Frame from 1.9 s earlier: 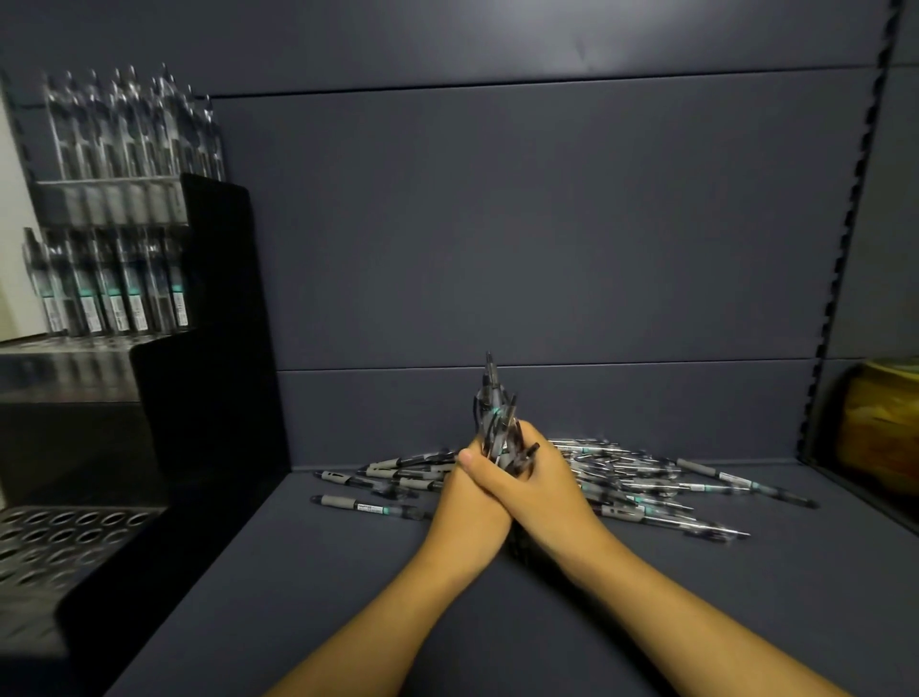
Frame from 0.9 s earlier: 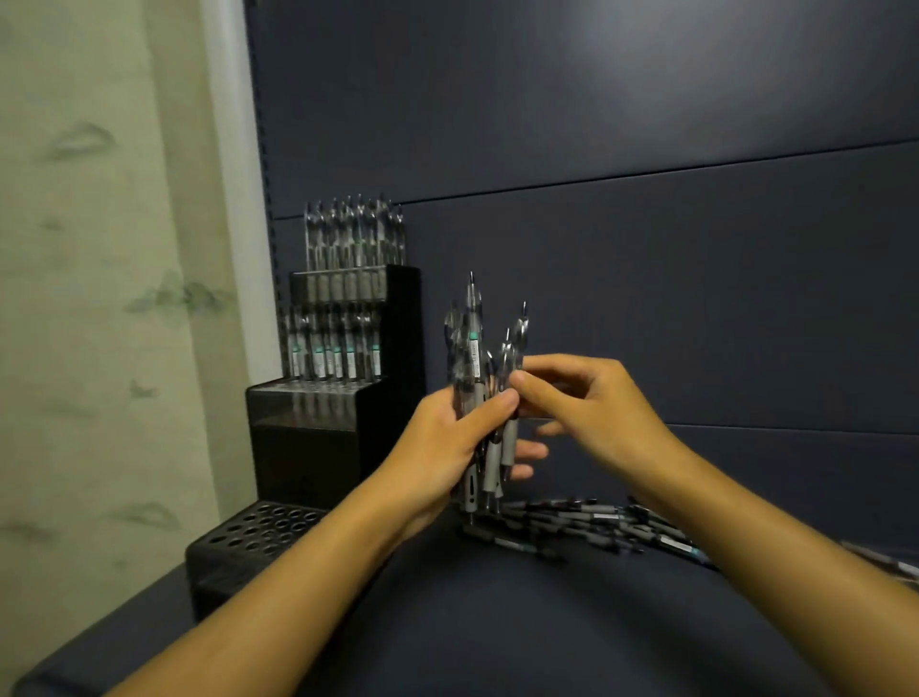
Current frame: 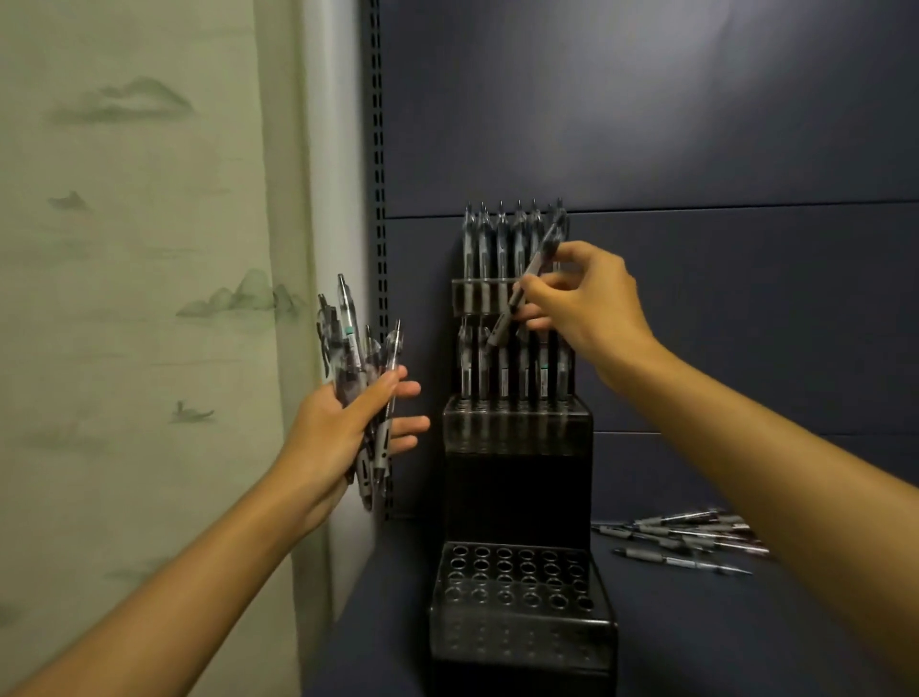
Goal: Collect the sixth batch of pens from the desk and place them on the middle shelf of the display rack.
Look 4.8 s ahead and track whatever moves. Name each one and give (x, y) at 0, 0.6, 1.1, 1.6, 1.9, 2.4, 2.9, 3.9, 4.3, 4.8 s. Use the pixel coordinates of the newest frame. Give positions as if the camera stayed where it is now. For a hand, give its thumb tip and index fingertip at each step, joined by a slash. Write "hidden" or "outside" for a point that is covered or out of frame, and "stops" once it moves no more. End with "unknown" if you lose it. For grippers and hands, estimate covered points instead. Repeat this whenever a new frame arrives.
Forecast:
bunch of gel pens: (362, 402) (361, 434) (378, 444) (390, 424) (395, 425) (357, 442) (355, 448) (380, 454) (407, 454) (414, 457)
clear gel pen with grey grip: (527, 279) (472, 342) (463, 373) stops
clear gel pen with grey grip: (388, 407) (388, 444) (402, 452) (421, 426) (438, 398) (498, 327) (489, 346) (478, 375) stops
clear gel pen with grey grip: hidden hidden hidden hidden hidden (357, 392) (356, 399) (383, 403) (412, 396) (415, 396)
left hand: (394, 372)/(407, 369) (395, 413)/(407, 404) (408, 424)/(420, 410) (423, 400)/(438, 388) (430, 395)/(447, 385) (392, 416)/(409, 406) (391, 425)/(407, 414) (418, 433)/(432, 421) (443, 433)/(460, 421) (452, 442)/(463, 431)
right hand: (523, 279)/(534, 255) (468, 329)/(471, 313) (456, 365)/(469, 376) (422, 372)/(421, 376) (442, 348)/(446, 353) (508, 289)/(508, 286) (494, 306)/(495, 302) (470, 352)/(487, 362) (429, 346)/(428, 355) (405, 363)/(418, 371)

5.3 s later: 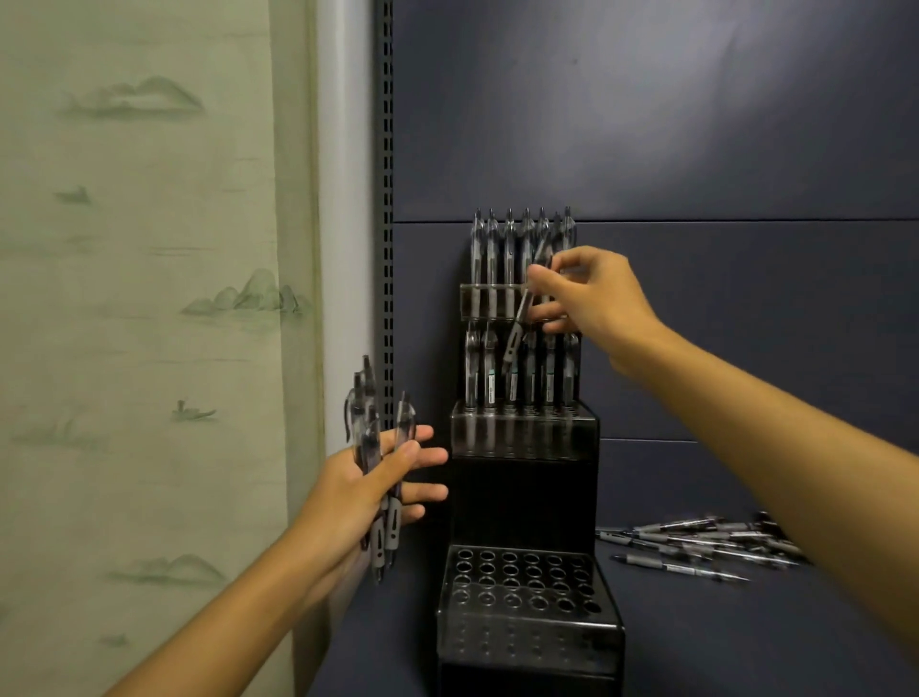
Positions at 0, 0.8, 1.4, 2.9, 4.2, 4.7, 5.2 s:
bunch of gel pens: (376, 471) (388, 472) (399, 473) (447, 444) (420, 458) (422, 457) (463, 448)
clear gel pen with grey grip: (527, 299) (524, 337) (508, 370) hidden (517, 381) stops
clear gel pen with grey grip: (399, 474) (409, 477) (419, 480) (498, 399) (534, 366) (534, 380) (535, 381)
left hand: (417, 444)/(432, 429) (425, 450)/(437, 431) (435, 453)/(448, 434) (494, 423)/(507, 408) (466, 445)/(480, 428) (467, 443)/(484, 428) (516, 432)/(532, 422)
right hand: (530, 267)/(541, 272) (524, 304)/(534, 304) (503, 347)/(515, 346) (505, 344)/(498, 352) (531, 335)/(532, 329) (528, 357)/(546, 358) (470, 385)/(464, 372)

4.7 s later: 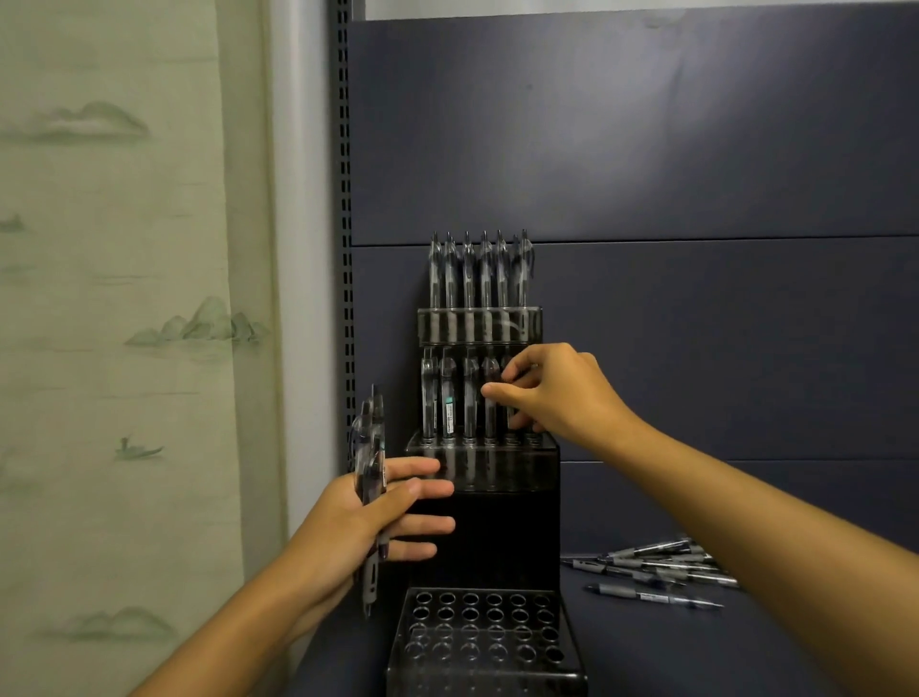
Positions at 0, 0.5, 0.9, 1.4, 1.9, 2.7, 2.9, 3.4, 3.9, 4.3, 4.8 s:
bunch of gel pens: (370, 496) (410, 487) (420, 513) (368, 509) (381, 512) (398, 521) (402, 512) (437, 509) (383, 491) (397, 496) (392, 498)
clear gel pen with grey grip: hidden (419, 455) (445, 440) (540, 340) (524, 376) (513, 410) stops
clear gel pen with grey grip: hidden hidden hidden hidden hidden hidden hidden (443, 514) (550, 340) (555, 362) (541, 379)
left hand: (418, 479)/(438, 461) (465, 468)/(485, 454) (473, 492)/(490, 474) (421, 475)/(442, 462) (434, 480)/(452, 468) (453, 492)/(471, 478) (458, 487)/(475, 472) (493, 475)/(508, 466) (424, 458)/(458, 472) (438, 473)/(468, 481) (433, 474)/(461, 481)
right hand: (484, 384)/(503, 384) (416, 419)/(412, 404) (439, 391)/(431, 408) (546, 292)/(545, 285) (519, 350)/(522, 338) (496, 383)/(518, 394) (497, 374)/(523, 389) (426, 458)/(446, 460) (560, 292)/(562, 292) (562, 319)/(566, 315) (538, 328)/(542, 322)

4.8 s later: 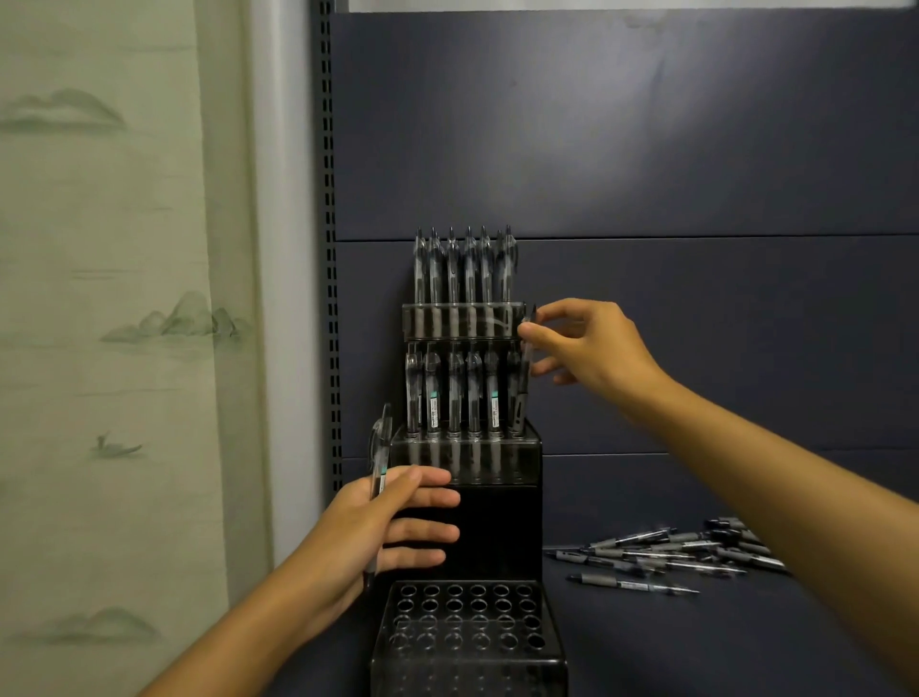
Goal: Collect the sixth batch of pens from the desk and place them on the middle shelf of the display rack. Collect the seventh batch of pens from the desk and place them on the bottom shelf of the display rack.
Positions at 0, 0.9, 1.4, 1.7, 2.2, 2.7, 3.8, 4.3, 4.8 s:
bunch of gel pens: (378, 493) (376, 481) (393, 465) (377, 466) hidden hidden hidden hidden hidden
clear gel pen with grey grip: (524, 374) (518, 401) (511, 402) (506, 403) (496, 405) (496, 405) (496, 405) hidden hidden
clear gel pen with grey grip: (378, 493) (376, 482) (394, 465) (378, 466) (432, 320) (420, 374) (391, 402) stops
left hand: (418, 469)/(446, 475) (421, 462)/(447, 468) (439, 442)/(465, 448) (434, 451)/(452, 454) (361, 493)/(381, 483) (353, 501)/(374, 492) (475, 474)/(496, 462) (738, 559)/(744, 536) (642, 582)/(623, 548)
right hand: (522, 324)/(526, 318) (502, 369)/(526, 381) (392, 412)/(408, 403) (365, 417)/(378, 417) (435, 288)/(437, 281) (417, 326)/(420, 320) (491, 379)/(493, 381) (757, 512)/(745, 508) (747, 574)/(726, 556)

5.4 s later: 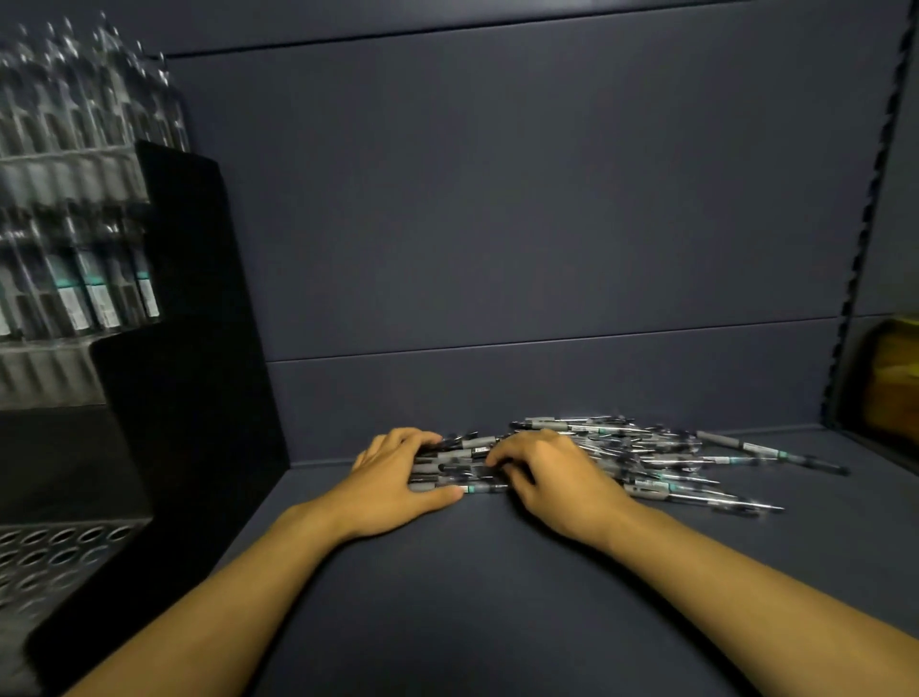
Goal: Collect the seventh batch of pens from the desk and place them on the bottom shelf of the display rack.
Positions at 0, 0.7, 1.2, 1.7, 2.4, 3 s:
bunch of gel pens: (452, 463) (466, 465) (478, 470) (480, 464) (482, 466) (429, 474)
left hand: (461, 488)/(446, 434) (468, 483)/(458, 447) (499, 488)/(490, 443) (501, 485)/(486, 437) (487, 495)/(472, 459) (430, 504)/(416, 487)
right hand: (510, 462)/(485, 459) (500, 472)/(489, 446) (502, 485)/(491, 452) (507, 470)/(497, 442) (528, 480)/(518, 427) (549, 465)/(543, 437)

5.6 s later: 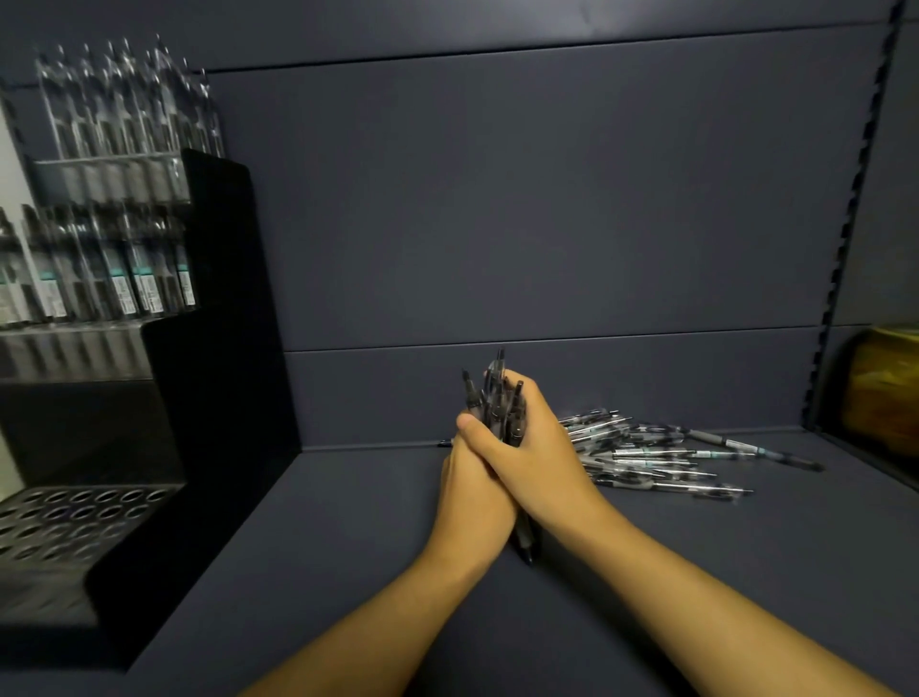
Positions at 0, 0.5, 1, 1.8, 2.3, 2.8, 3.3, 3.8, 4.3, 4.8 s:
bunch of gel pens: (503, 438) (502, 439) (457, 402) outside outside outside outside outside outside outside
clear gel pen with grey grip: hidden hidden (492, 400) (32, 337) outside (12, 221) (22, 293) outside stops
clear gel pen with grey grip: hidden hidden hidden hidden hidden hidden hidden outside outside (44, 222)
left hand: (530, 432)/(521, 413) (527, 421)/(533, 422) (492, 370)/(499, 357) outside/(41, 301) outside outside outside outside outside outside
right hand: (461, 421)/(482, 375) (459, 421)/(494, 361) (497, 355)/(476, 352) (20, 274)/(14, 296) outside outside/(18, 172) outside/(21, 254) outside outside (5, 149)/(50, 143)

